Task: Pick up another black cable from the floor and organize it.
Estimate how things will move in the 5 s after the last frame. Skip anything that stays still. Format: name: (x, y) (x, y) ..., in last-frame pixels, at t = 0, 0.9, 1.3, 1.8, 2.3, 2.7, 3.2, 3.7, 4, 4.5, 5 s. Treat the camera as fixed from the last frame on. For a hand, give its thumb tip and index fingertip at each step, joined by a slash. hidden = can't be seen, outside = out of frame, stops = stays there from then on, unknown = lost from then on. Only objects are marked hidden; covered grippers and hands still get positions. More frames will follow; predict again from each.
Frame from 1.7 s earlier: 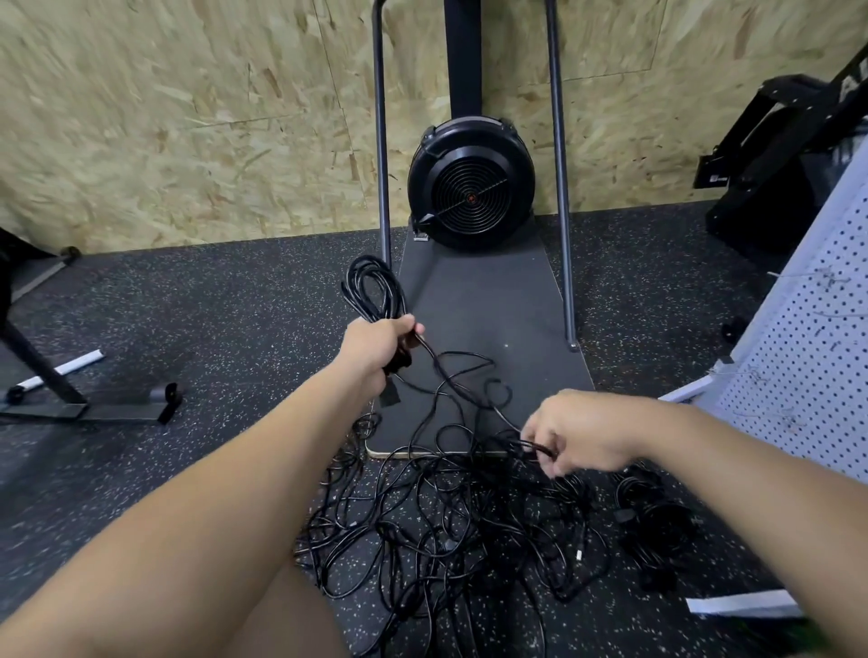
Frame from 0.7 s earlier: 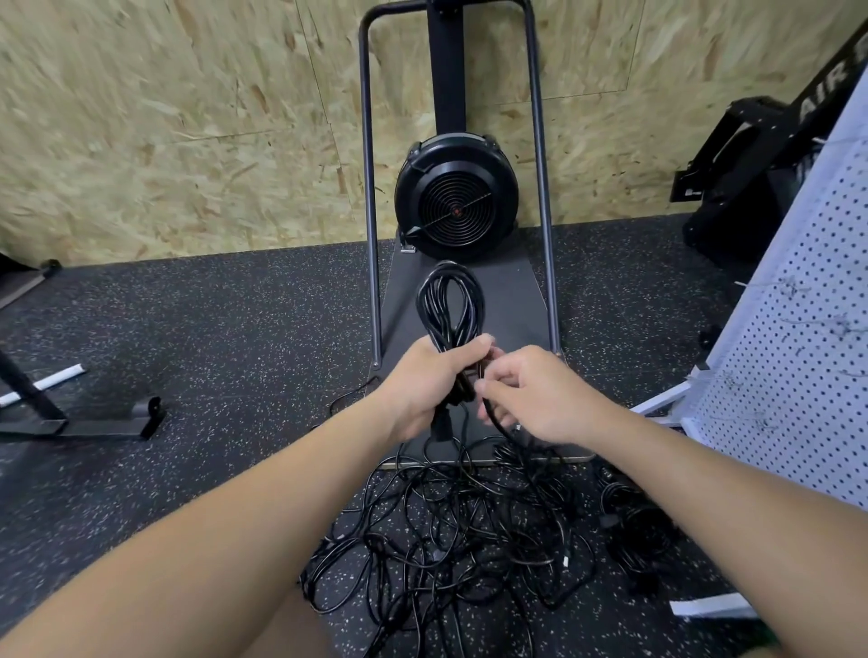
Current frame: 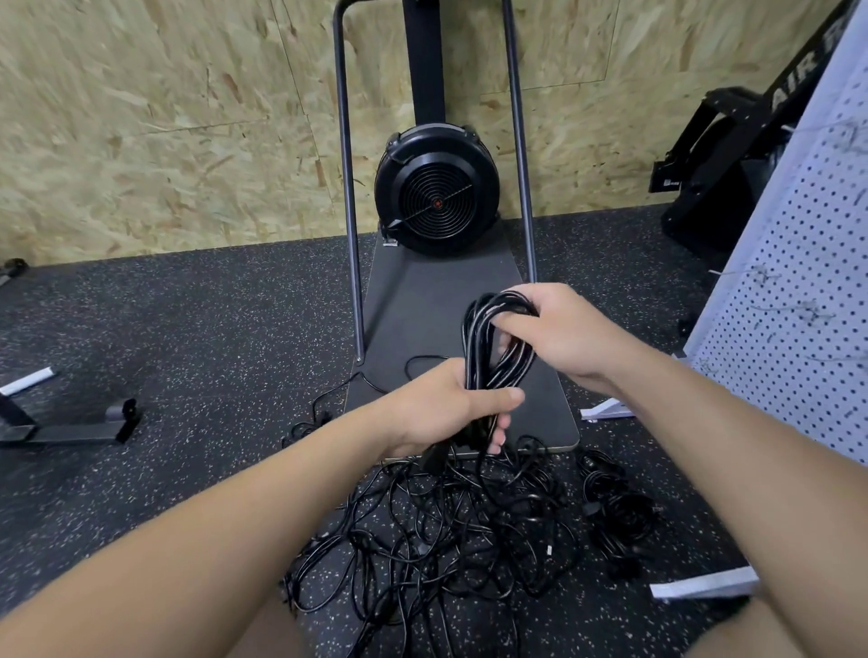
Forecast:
black coiled power cable: (488, 366) (406, 296) (350, 294) (370, 307) (466, 357) (471, 353) (485, 360) (463, 331) (389, 280) (359, 281) (451, 324)
left hand: (515, 398)/(504, 409) (438, 302)/(434, 329) (377, 301)/(377, 326) (393, 325)/(388, 349) (497, 403)/(458, 404) (494, 388)/(499, 400) (524, 397)/(530, 407) (497, 356)/(498, 368) (433, 297)/(434, 306) (389, 311)/(384, 322) (497, 378)/(479, 366)
right hand: (502, 319)/(497, 332) (472, 409)/(494, 441) (503, 365)/(499, 362) (464, 329)/(490, 370) (503, 286)/(496, 328) (485, 281)/(484, 303) (495, 269)/(507, 293) (489, 252)/(484, 253) (454, 397)/(426, 390) (473, 343)/(472, 343) (464, 327)/(516, 352)

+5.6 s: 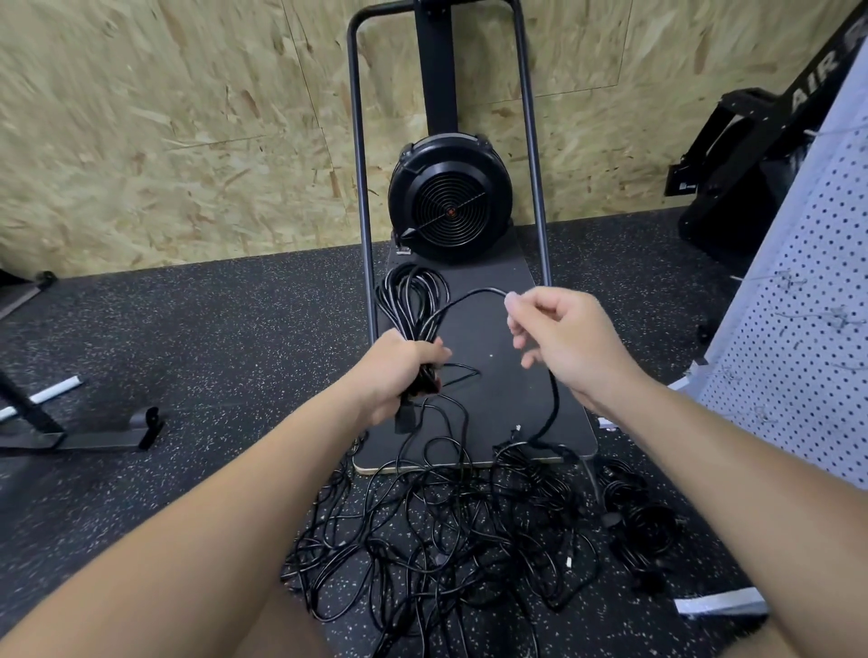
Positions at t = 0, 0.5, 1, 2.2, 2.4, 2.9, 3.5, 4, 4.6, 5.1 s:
black coiled power cable: (416, 323) (496, 360) (456, 317) (367, 304) (447, 331) (488, 405) (507, 417) (452, 367) (521, 506) (487, 389)
left hand: (453, 360)/(441, 354) (526, 392)/(512, 405) (493, 340)/(495, 351) (403, 309)/(392, 333) (483, 345)/(465, 377) (502, 443)/(482, 445) (477, 473)/(484, 477) (438, 399)/(439, 381) (509, 528)/(467, 491) (495, 428)/(481, 388)
right hand: (511, 300)/(512, 333) (523, 283)/(510, 277) (504, 305)/(483, 323) (507, 367)/(511, 376) (507, 320)/(506, 334) (523, 341)/(538, 347) (525, 390)/(528, 395) (489, 429)/(502, 457) (510, 441)/(539, 431) (514, 418)/(527, 445)

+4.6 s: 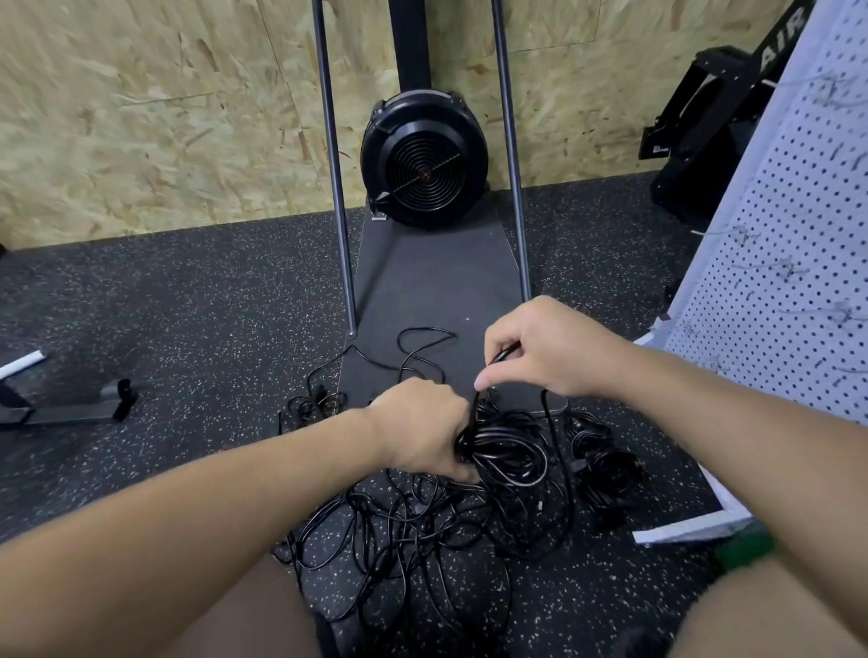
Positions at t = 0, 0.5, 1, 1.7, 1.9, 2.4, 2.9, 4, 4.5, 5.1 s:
black coiled power cable: (488, 445) (456, 339) (427, 340) (500, 389) (486, 354) (428, 314) (462, 372) (434, 332) (439, 367) (481, 390)
left hand: (478, 467)/(438, 435) (463, 373)/(449, 337) (422, 367)/(406, 350) (502, 416)/(489, 376) (496, 386)/(479, 350) (444, 347)/(433, 333) (488, 410)/(441, 383) (454, 360)/(433, 335) (458, 403)/(421, 370) (489, 420)/(459, 386)
right hand: (477, 384)/(505, 375) (483, 367)/(495, 390) (453, 394)/(489, 410) (497, 325)/(499, 325) (519, 328)/(512, 328) (497, 364)/(493, 368) (472, 365)/(484, 364) (485, 379)/(487, 395) (457, 375)/(463, 383) (492, 339)/(497, 339)

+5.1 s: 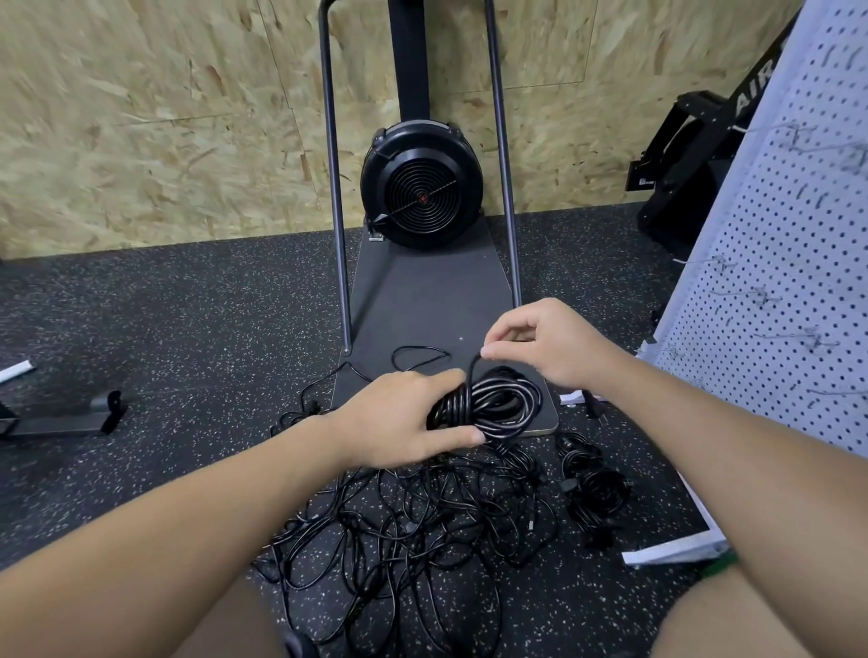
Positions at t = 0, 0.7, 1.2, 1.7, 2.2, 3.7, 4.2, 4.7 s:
black coiled power cable: (475, 404) (440, 340) (436, 342) (437, 332) (436, 327) (442, 341) (448, 347) (453, 346)
left hand: (481, 433)/(453, 400) (462, 355)/(440, 337) (464, 362)/(433, 359) (464, 345)/(445, 334) (434, 326)/(428, 339) (448, 355)/(449, 329) (450, 359)/(447, 341) (459, 355)/(448, 336)
right hand: (485, 356)/(490, 356) (495, 375)/(475, 368) (459, 322)/(463, 356) (466, 295)/(480, 335) (467, 325)/(488, 360) (470, 346)/(453, 323) (461, 350)/(457, 354) (467, 349)/(464, 358)

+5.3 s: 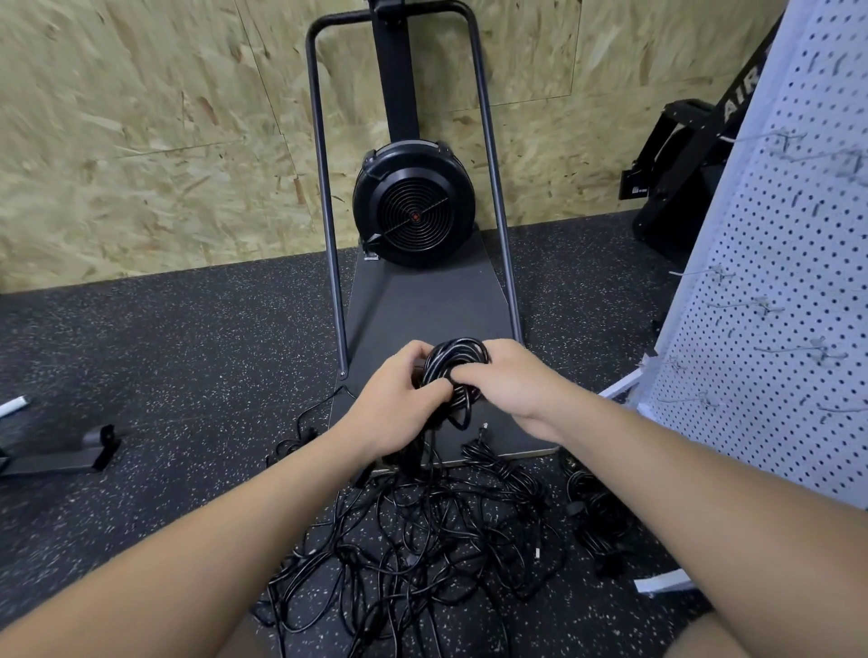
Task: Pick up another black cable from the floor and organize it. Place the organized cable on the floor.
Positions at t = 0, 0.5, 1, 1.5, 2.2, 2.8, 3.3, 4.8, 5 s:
black coiled power cable: (445, 372) (474, 386) (467, 386) (455, 386) (555, 391) (507, 435) (516, 441) (517, 460) (517, 460)
thin black cable: hidden hidden hidden hidden hidden hidden hidden (414, 403) (385, 353)
left hand: (443, 388)/(445, 370) (502, 414)/(474, 385) (466, 376)/(466, 401) (461, 367)/(460, 386) (551, 365)/(577, 380) (485, 467)/(494, 466) (495, 460)/(513, 453) (405, 413)/(402, 422) (391, 377)/(390, 380)
right hand: (457, 378)/(454, 385) (487, 336)/(483, 336) (520, 305)/(518, 306) (504, 339)/(512, 328) (550, 399)/(562, 402) (520, 445)/(525, 429) (534, 446)/(540, 426) (439, 416)/(441, 433) (422, 348)/(414, 368)

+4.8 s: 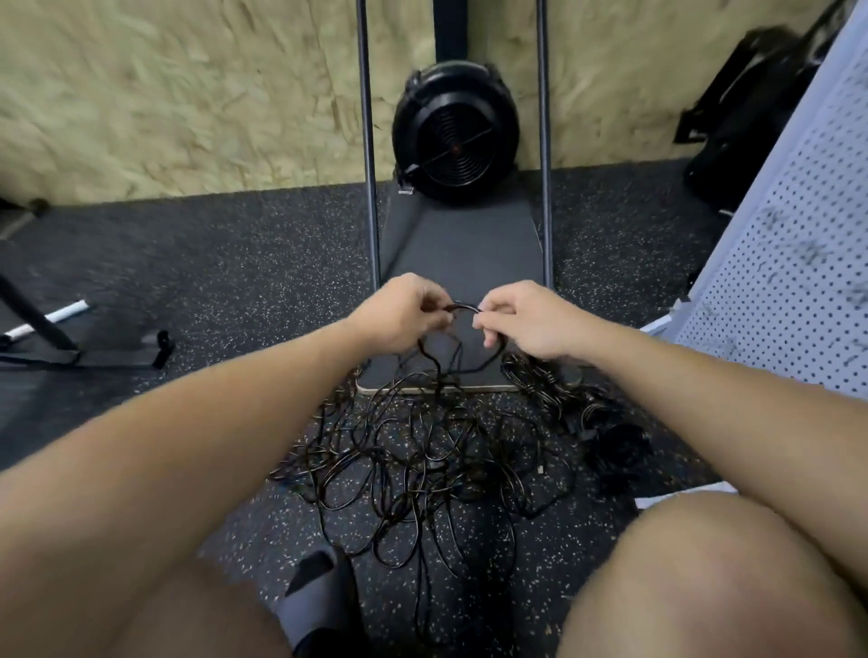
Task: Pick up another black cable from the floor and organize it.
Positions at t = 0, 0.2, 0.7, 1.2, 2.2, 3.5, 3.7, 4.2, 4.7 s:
thin black cable: (458, 309) (440, 253) (454, 268) (454, 266) (442, 279) (453, 268) (456, 268) (446, 270) (465, 270)
left hand: (448, 320)/(444, 326) (444, 277)/(442, 280) (466, 333)/(455, 333) (452, 231)/(457, 236) (450, 285)/(452, 306) (443, 315)/(448, 311) (452, 316)/(443, 316) (445, 236)/(445, 246) (446, 214)/(444, 215)
right hand: (482, 321)/(482, 336) (476, 250)/(467, 268) (522, 148)/(490, 176) (441, 335)/(436, 319) (482, 217)/(467, 239) (472, 218)/(466, 222) (482, 205)/(477, 208) (465, 319)/(446, 298) (474, 317)/(466, 329)

